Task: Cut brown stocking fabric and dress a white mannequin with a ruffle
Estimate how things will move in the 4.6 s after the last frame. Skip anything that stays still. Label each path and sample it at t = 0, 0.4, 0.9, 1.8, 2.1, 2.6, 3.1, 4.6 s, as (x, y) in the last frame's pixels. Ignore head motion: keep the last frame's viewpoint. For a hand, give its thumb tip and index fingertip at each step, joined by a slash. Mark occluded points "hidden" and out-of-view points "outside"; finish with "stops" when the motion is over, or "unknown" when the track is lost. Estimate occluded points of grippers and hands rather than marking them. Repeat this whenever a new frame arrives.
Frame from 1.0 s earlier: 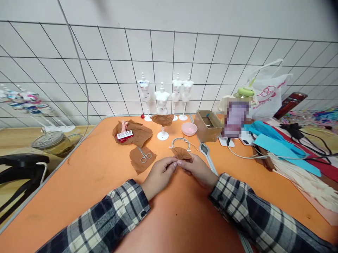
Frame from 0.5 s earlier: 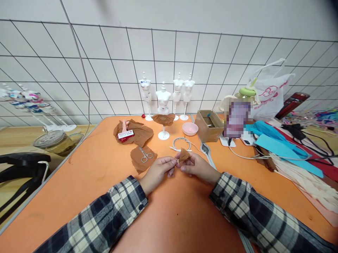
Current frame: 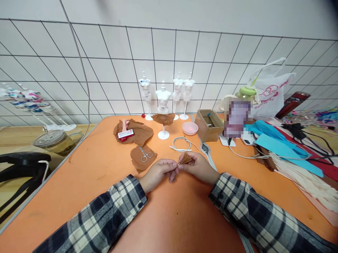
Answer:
gathered brown stocking fabric ruffle: (184, 160) (180, 154) (177, 154) (174, 154) (177, 153) (174, 158) (173, 160) (172, 156)
left hand: (179, 164)/(179, 174) (177, 159)/(176, 164) (176, 162)/(175, 159) (175, 158)/(174, 155) (175, 157)/(174, 153) (180, 166)/(178, 167) (178, 162)/(179, 162) (176, 159)/(178, 161)
right hand: (177, 169)/(180, 164) (180, 157)/(180, 149) (186, 152)/(188, 152) (180, 159)/(180, 159) (180, 157)/(179, 158) (177, 162)/(178, 161) (177, 163)/(178, 165) (180, 164)/(177, 164)

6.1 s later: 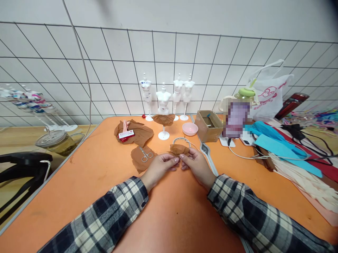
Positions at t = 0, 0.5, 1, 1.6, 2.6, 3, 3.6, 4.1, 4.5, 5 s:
gathered brown stocking fabric ruffle: (180, 150) (176, 151) (183, 164) (183, 159) (180, 163) (181, 162) (177, 162) (179, 163) (177, 167) (176, 170)
left hand: (181, 159)/(179, 162) (174, 156)/(172, 158) (182, 165)/(179, 169) (182, 165)/(182, 161) (178, 163)/(177, 166) (177, 162)/(176, 166) (181, 166)/(181, 164) (181, 167)/(181, 167) (173, 173)/(180, 174) (177, 161)/(177, 160)
right hand: (180, 155)/(179, 153) (180, 155)/(182, 159) (179, 162)/(180, 156) (185, 153)/(188, 148) (181, 155)/(180, 157) (184, 154)/(178, 153) (181, 156)/(180, 157) (187, 150)/(181, 144) (180, 168)/(179, 166) (176, 166)/(176, 165)

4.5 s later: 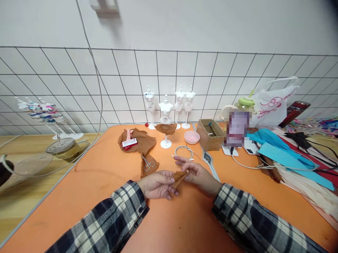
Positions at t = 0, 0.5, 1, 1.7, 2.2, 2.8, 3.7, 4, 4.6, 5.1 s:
gathered brown stocking fabric ruffle: (180, 177) (179, 180) (179, 174) (176, 176) (178, 173) (177, 168) (170, 167) (167, 167) (172, 171) (172, 166)
small white mannequin with brown skirt: (166, 122) (166, 122) (166, 122) (166, 122) (166, 122) (166, 121) (173, 154) (172, 153) (168, 149) (166, 149)
left hand: (176, 183)/(183, 184) (180, 170)/(180, 169) (177, 168)/(178, 168) (177, 165)/(176, 171) (182, 173)/(180, 168) (167, 140)/(160, 134) (167, 170)/(168, 174) unknown
right hand: (183, 178)/(182, 175) (178, 176)/(178, 175) (182, 169)/(179, 169) (180, 172)/(180, 172) (182, 168)/(180, 165) (181, 163)/(183, 163) outside (174, 165)/(175, 166) (175, 167)/(176, 166) (177, 158)/(177, 158)

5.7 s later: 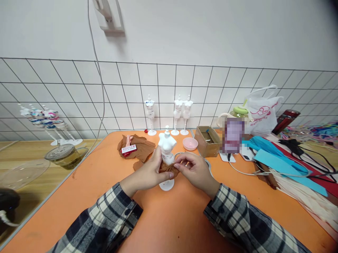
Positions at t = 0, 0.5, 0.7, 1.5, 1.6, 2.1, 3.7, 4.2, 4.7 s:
gathered brown stocking fabric ruffle: (170, 169) (169, 169) (169, 170) (170, 172) (169, 171) (172, 174) (166, 174) (162, 171) (161, 168)
small white mannequin with brown skirt: (167, 156) (168, 157) (167, 156) (169, 159) (168, 158) (168, 156) (166, 153) (171, 149) (175, 147)
left hand: (174, 174)/(171, 152) (174, 173)/(171, 152) (173, 173)/(171, 151) (175, 173)/(173, 156) (173, 173)/(173, 156) (176, 163)/(172, 154) (171, 163)/(169, 147) unknown
right hand: (175, 164)/(175, 165) (174, 165)/(175, 166) (174, 166)/(175, 167) (172, 167)/(173, 158) (173, 168)/(174, 161) (180, 167)/(176, 173) (172, 188)/(164, 184) (172, 188)/(164, 185) (171, 189)/(164, 181)

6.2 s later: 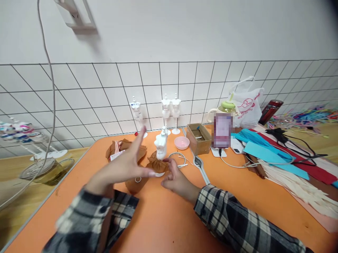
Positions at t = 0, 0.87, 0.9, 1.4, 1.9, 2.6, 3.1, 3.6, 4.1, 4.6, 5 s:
gathered brown stocking fabric ruffle: (158, 165) (170, 165) (171, 165) (177, 159) (170, 187) (172, 194) (171, 175) (171, 192) (171, 189) (171, 187) (173, 188)
small white mannequin with brown skirt: (161, 152) (159, 153) (160, 153) (155, 151) (155, 141) stops
left hand: (152, 168)/(148, 137) (166, 152)/(162, 155) (166, 153)/(162, 155) (161, 158)/(160, 150) (142, 172)/(135, 167) (163, 178)/(162, 168) (168, 184)/(172, 189) (168, 185)/(166, 197) (169, 191)/(165, 190) (167, 187)/(170, 185) (172, 190)/(173, 185)
right hand: (164, 186)/(162, 165) (169, 163)/(172, 163) (170, 163)/(172, 163) (176, 156)/(178, 155) (171, 187)/(171, 193) (176, 207)/(171, 197) (175, 188)/(172, 185) (177, 187)/(169, 182) (179, 177)/(175, 178) (174, 181)/(172, 182) (174, 183)/(170, 177)

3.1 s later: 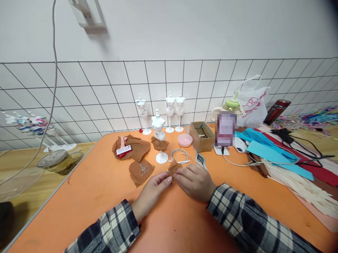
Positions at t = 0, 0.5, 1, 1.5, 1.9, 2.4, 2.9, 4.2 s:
gathered brown stocking fabric ruffle: (174, 169) (174, 184) (174, 182) (174, 180) (176, 181) (177, 180) (173, 186) (174, 181)
left hand: (172, 177)/(175, 182) (171, 178)/(169, 189) (172, 184)/(168, 183) (170, 180)/(173, 179) (175, 182)/(176, 179) (173, 183)/(175, 183) (172, 182)/(170, 182) (177, 186)/(175, 181)
right hand: (178, 181)/(175, 178) (180, 180)/(172, 175) (182, 171)/(178, 172) (177, 174)/(175, 176) (177, 177)/(173, 171) (174, 179)/(174, 171) (176, 175)/(175, 177) (177, 173)/(176, 176)

